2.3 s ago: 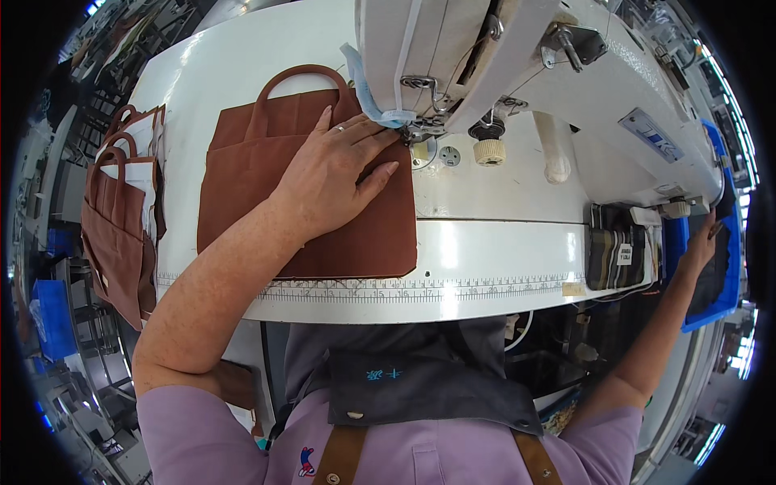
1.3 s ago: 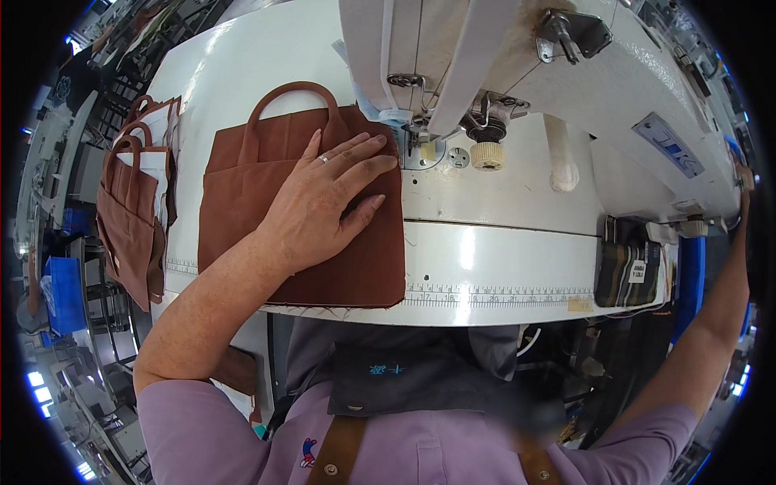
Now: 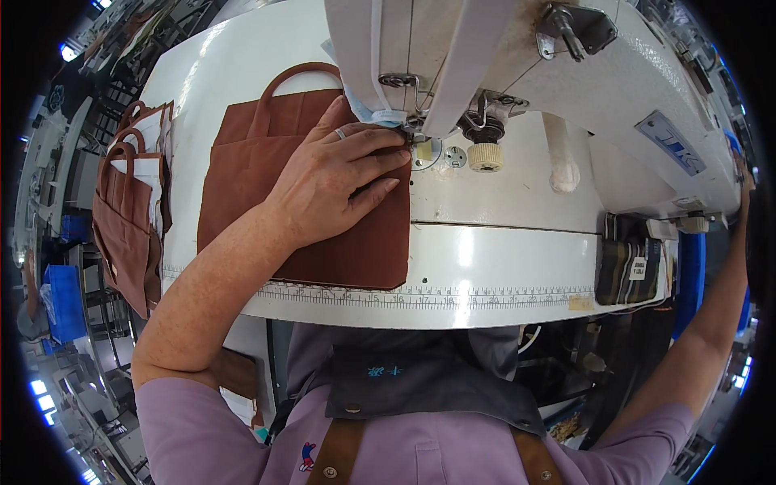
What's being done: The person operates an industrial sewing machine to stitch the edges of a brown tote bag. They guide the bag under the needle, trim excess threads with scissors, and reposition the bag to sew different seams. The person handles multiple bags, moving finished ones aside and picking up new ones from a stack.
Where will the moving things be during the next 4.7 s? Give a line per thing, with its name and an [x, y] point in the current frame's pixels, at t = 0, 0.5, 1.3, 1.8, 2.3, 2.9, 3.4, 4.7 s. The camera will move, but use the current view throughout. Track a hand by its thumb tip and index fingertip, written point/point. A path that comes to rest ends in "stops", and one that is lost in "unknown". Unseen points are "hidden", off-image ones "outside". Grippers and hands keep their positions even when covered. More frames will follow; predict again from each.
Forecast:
brown tote bag: [303, 194] [304, 191] [307, 189] [309, 185] [313, 187] [317, 190] [313, 189] [303, 178]
thread snips scissors: hidden hidden hidden [475, 226] [423, 166] hidden hidden [438, 212]
left hand: [386, 182]/[407, 155] [385, 177]/[406, 152] [390, 178]/[404, 154] [390, 256]/[413, 170] [381, 234]/[386, 192] [374, 217]/[383, 177] [362, 237]/[396, 174] [364, 254]/[405, 186]
right hand: [733, 152]/[734, 149] [730, 193]/[736, 179] [734, 255]/[728, 240] [450, 239]/[472, 209] [434, 180]/[431, 168] [432, 176]/[430, 168] [438, 181]/[436, 169] [429, 196]/[413, 171]

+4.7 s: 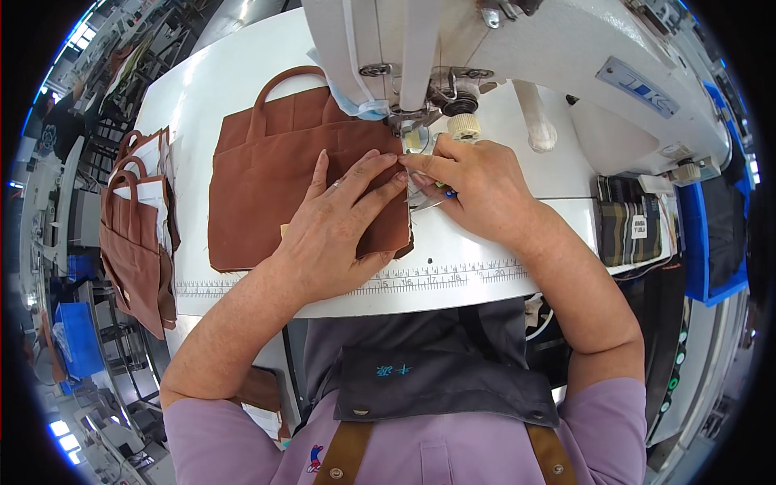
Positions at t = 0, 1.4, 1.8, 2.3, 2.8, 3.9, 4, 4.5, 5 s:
brown tote bag: [306, 179] [310, 160] [308, 159] [304, 155] [304, 136] [281, 162] [289, 198] [297, 216] [306, 225]
thread snips scissors: [436, 198] [454, 224] [449, 223] [436, 232] [436, 204] [436, 183] [437, 182] [433, 181] [435, 174]
left hand: [371, 245]/[401, 176] [384, 221]/[391, 212] [389, 218]/[393, 210] [346, 215]/[390, 208] [355, 186]/[395, 175] [360, 177]/[383, 139] [379, 193]/[384, 150] [390, 199]/[394, 146] [411, 198]/[390, 140]
right hand: [426, 183]/[408, 162] [430, 211]/[422, 199] [422, 216]/[417, 201] [423, 211]/[418, 203] [425, 194]/[417, 177] [432, 183]/[412, 143] [433, 184]/[413, 144] [430, 182]/[412, 145] [435, 175]/[421, 146]

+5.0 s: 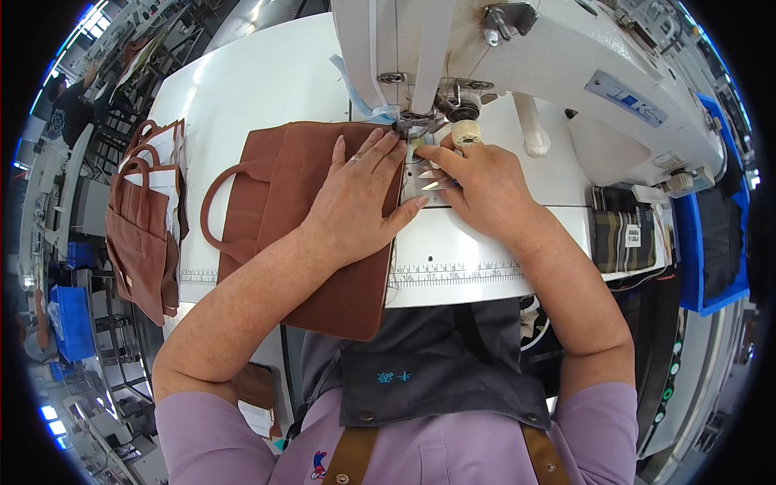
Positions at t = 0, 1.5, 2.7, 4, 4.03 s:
brown tote bag: [313, 222] [332, 237] [327, 232] [325, 203] [327, 198]
thread snips scissors: [438, 179] [441, 321] [410, 365] [425, 325] [425, 321]
left hand: [414, 202]/[397, 146] [384, 330]/[395, 315] [311, 286]/[321, 254] [394, 247]/[413, 207] [394, 242]/[413, 203]
right hand: [438, 181]/[426, 153] [400, 322]/[410, 339] [406, 327]/[404, 323] [422, 300]/[426, 294] [422, 295]/[426, 290]

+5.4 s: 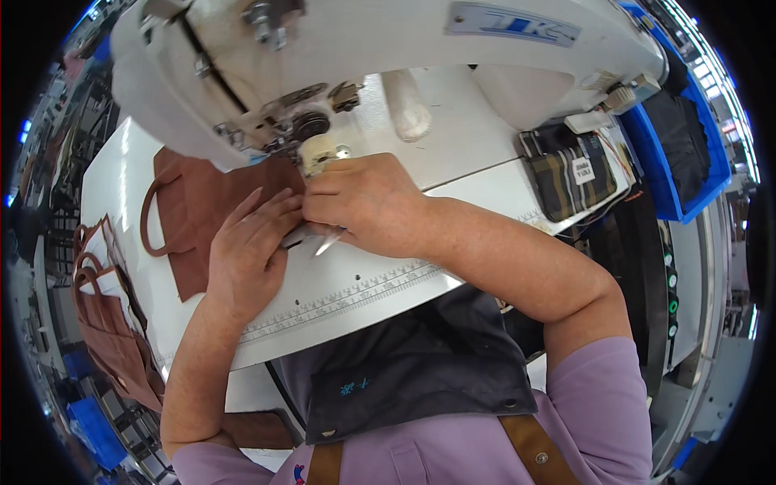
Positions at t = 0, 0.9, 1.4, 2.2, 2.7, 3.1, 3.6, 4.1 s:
brown tote bag: [228, 209] [211, 165] [199, 198] [195, 211] [228, 262] [245, 279] [250, 280] [254, 278]
thread snips scissors: [331, 239] [354, 206] [350, 206] [342, 206] [327, 203] [346, 206] [346, 205] [334, 209]
left hand: [275, 238]/[298, 208] [263, 204]/[301, 178] [267, 212]/[295, 167] [257, 209]/[286, 164] [278, 209]/[285, 170] [305, 208]/[296, 173] [307, 205]/[297, 175] [299, 197]/[288, 165]
right hand: [322, 225]/[322, 218] [344, 199]/[322, 177] [338, 195]/[319, 170] [334, 197]/[322, 174] [326, 201]/[318, 173] [335, 193]/[320, 173] stops

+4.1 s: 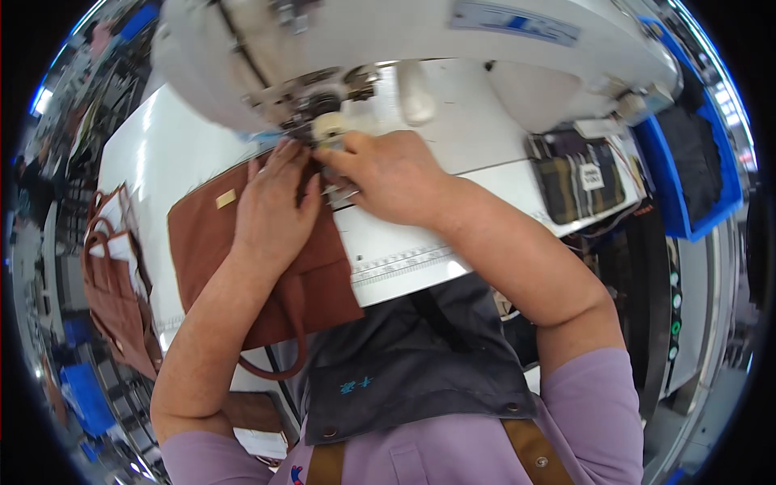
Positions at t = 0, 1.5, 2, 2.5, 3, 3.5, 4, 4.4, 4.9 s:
brown tote bag: [261, 255] [256, 243] [256, 242] [254, 238] [244, 204] [246, 200] [239, 188] [237, 186] [232, 177]
thread snips scissors: [343, 195] [350, 183] [345, 203] [344, 196] [335, 161] [369, 190] [373, 205] [369, 203] [368, 196]
left hand: [311, 181]/[303, 150] [309, 226]/[303, 228] [320, 233]/[325, 207] [319, 233]/[327, 205] [304, 180]/[312, 156] [309, 206]/[316, 186] [301, 188]/[319, 168] [301, 193]/[315, 168] [305, 180]/[309, 152]
right hand: [343, 183]/[330, 157] [353, 189]/[360, 178] [359, 203]/[366, 199] [356, 198]/[364, 192] [348, 167]/[354, 156] [353, 187]/[346, 168] [355, 195]/[339, 182] [353, 190]/[341, 178] [352, 184]/[342, 168]

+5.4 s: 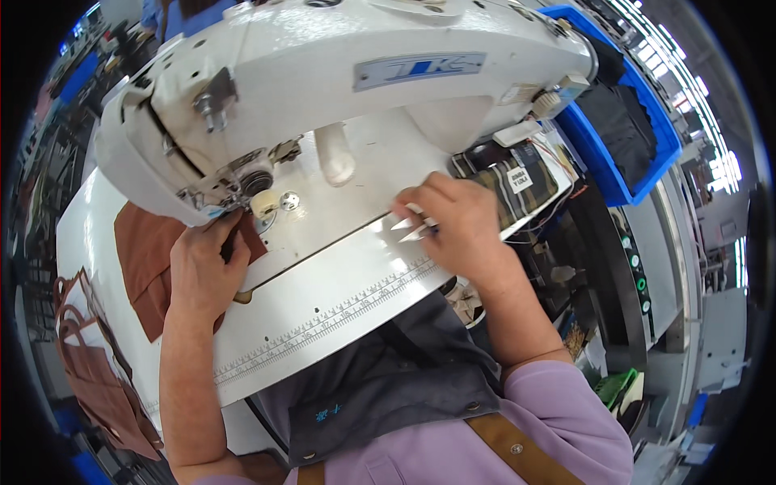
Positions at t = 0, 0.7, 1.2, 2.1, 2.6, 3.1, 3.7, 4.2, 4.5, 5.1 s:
brown tote bag: [176, 261] [173, 261] [171, 259] [172, 262] [169, 260] [164, 282] [181, 295] [207, 339] [210, 369] [224, 372]
thread snips scissors: [417, 227] [529, 161] [477, 241] [398, 290] [411, 289] [499, 174] [442, 261] [340, 313] [308, 316] [318, 351]
left hand: [236, 235]/[237, 210] [228, 235]/[234, 209] [231, 239]/[232, 210] [221, 239]/[224, 214] [216, 235]/[217, 211] [214, 267]/[217, 234] [203, 385]/[191, 391] [190, 429]/[200, 419] [191, 424]/[200, 414] [173, 425]/[184, 431]
right hand: [404, 209]/[409, 202] [514, 162]/[524, 146] [454, 224]/[459, 206] [380, 274]/[398, 262] [398, 266]/[410, 256] [493, 173]/[498, 157] [409, 246]/[417, 236] [313, 306]/[289, 284] [285, 315]/[253, 286] [300, 339]/[270, 319]

